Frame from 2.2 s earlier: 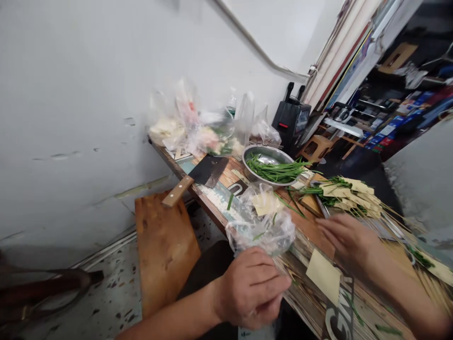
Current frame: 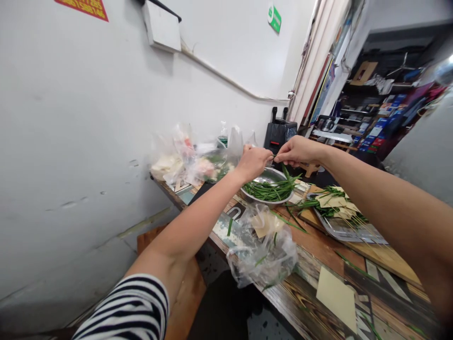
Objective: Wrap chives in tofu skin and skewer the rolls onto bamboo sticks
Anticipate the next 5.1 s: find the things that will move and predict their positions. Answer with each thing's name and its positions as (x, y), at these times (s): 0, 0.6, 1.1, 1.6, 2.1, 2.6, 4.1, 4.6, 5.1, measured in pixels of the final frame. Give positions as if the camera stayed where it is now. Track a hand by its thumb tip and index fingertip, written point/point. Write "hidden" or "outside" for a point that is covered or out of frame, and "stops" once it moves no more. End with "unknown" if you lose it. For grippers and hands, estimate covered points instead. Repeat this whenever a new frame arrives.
bunch of green chives: (285, 170) (330, 202) (405, 267) (397, 261) (404, 267) (400, 279) (354, 298) (350, 305) (342, 310)
left hand: (271, 158)/(269, 163) (331, 185)/(330, 183) outside/(452, 262) outside/(441, 274) (431, 270)/(404, 273) (376, 270)/(398, 269) (349, 300)/(351, 294) (342, 304)/(351, 318) (339, 309)/(342, 318)
right hand: (273, 162)/(279, 165) (330, 181)/(335, 186) (419, 237)/outside (420, 246)/(416, 249) (425, 247)/(430, 257) (434, 335)/(401, 309) (365, 310)/(353, 304) (360, 319)/(351, 322) (346, 323)/(346, 325)

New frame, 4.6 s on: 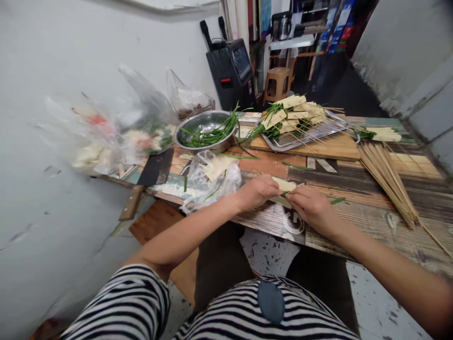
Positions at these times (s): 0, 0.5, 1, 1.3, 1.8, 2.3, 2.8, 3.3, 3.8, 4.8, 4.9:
tofu skin sheet: (283, 191) (285, 189) (282, 192) (282, 194) (281, 193) (278, 195) (278, 193) (279, 195) stops
left hand: (279, 197)/(285, 202) (277, 200)/(281, 205) (282, 203)/(280, 207) (281, 204)/(282, 205) (278, 201)/(281, 205) (275, 198)/(278, 192) (279, 203)/(279, 204) (276, 205)/(278, 205) (271, 201)/(274, 202) (273, 205)/(274, 208) (272, 204)/(274, 206)
right hand: (290, 200)/(288, 205) (285, 207)/(287, 208) (289, 206)/(288, 206) (285, 207)/(284, 209) (284, 202)/(283, 205) (282, 202)/(280, 207) (283, 202)/(283, 205) (283, 210)/(282, 209) (280, 207)/(286, 211) (286, 206)/(289, 212) (288, 203)/(288, 210)

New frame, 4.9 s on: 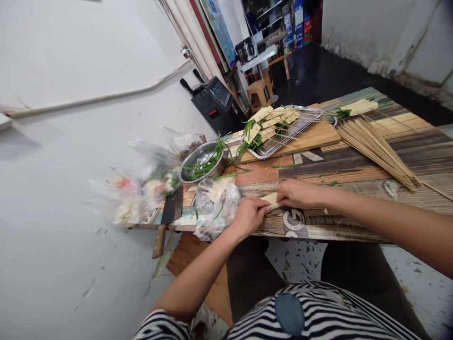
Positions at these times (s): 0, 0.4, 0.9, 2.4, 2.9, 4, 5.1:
tofu skin sheet: (271, 200) (271, 201) (271, 200) (270, 198) (274, 195) (278, 189) (325, 179)
bunch of green chives: hidden hidden hidden hidden hidden (285, 189) (329, 186)
left hand: (270, 208)/(273, 209) (268, 206)/(272, 208) (266, 205)/(269, 205) (265, 196)/(268, 197) (272, 198)/(275, 199) (277, 194)/(276, 196) (324, 181)/(319, 187)
right hand: (282, 202)/(285, 209) (282, 201)/(280, 204) (280, 200)/(280, 206) (280, 204)/(283, 204) (280, 197)/(283, 198) (365, 155)/(375, 156) (407, 203)/(388, 187)

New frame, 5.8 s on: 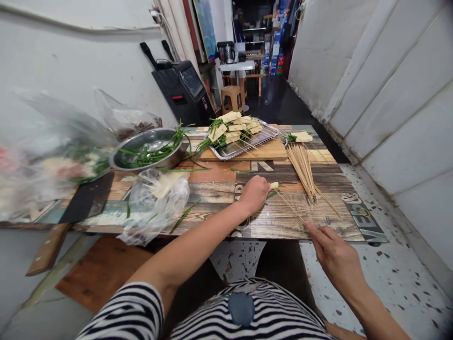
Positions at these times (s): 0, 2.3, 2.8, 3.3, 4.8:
clear plastic tofu bag: (156, 204) (156, 204) (160, 193) (172, 194) (169, 199)
stack of tofu skin sheets: (163, 186) (163, 186) (163, 186) (166, 183) (207, 184)
left hand: (270, 188)/(266, 194) (189, 208)/(192, 197) (153, 224)/(165, 214) (166, 215)/(167, 218) (155, 207)/(157, 206)
right hand: (313, 236)/(305, 223) (233, 198)/(226, 191) (183, 184)/(192, 183) (179, 183)/(175, 179) (220, 188)/(211, 181)

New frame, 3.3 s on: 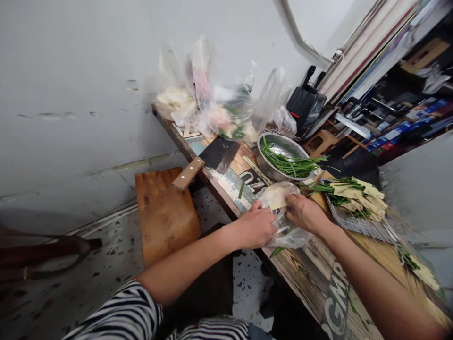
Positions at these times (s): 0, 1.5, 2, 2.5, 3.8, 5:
steel bowl of chives: (285, 158) (285, 158) (286, 157) (285, 162) (280, 169) (280, 169)
clear plastic tofu bag: (283, 216) (279, 218) (257, 184) (257, 175) (259, 185) (259, 185)
stack of tofu skin sheets: (277, 196) (310, 234) stops
left hand: (275, 235)/(268, 234) (266, 215)/(264, 213) (253, 178)/(250, 174) (252, 171)/(253, 166) (263, 183)/(266, 174) (300, 116)/(283, 126)
right hand: (289, 209)/(285, 200) (323, 252)/(314, 233) (288, 177)/(290, 178) (285, 183)/(287, 186) (275, 176)/(275, 173) (284, 166)/(284, 162)

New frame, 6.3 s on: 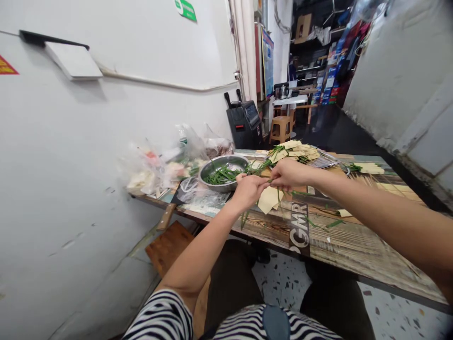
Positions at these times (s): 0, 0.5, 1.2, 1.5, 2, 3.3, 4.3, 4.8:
bunch of green chives: (269, 179) (287, 185) (280, 202) (268, 203) (228, 206) (300, 257) (276, 246) (295, 228)
tofu skin sheet: hidden hidden hidden hidden (263, 197) (294, 219) (289, 226) (294, 223)
left hand: (268, 184)/(273, 184) (288, 177)/(290, 182) (293, 183)/(296, 191) (280, 190)/(281, 196) (235, 193)/(235, 199) (306, 261)/(294, 267) (275, 246)/(270, 257) (297, 231)/(293, 239)
right hand: (271, 185)/(276, 190) (284, 170)/(289, 178) (287, 184)/(292, 188) (275, 186)/(280, 191) (265, 211)/(266, 212) (308, 266)/(295, 247) (310, 246)/(297, 235) (301, 232)/(295, 232)

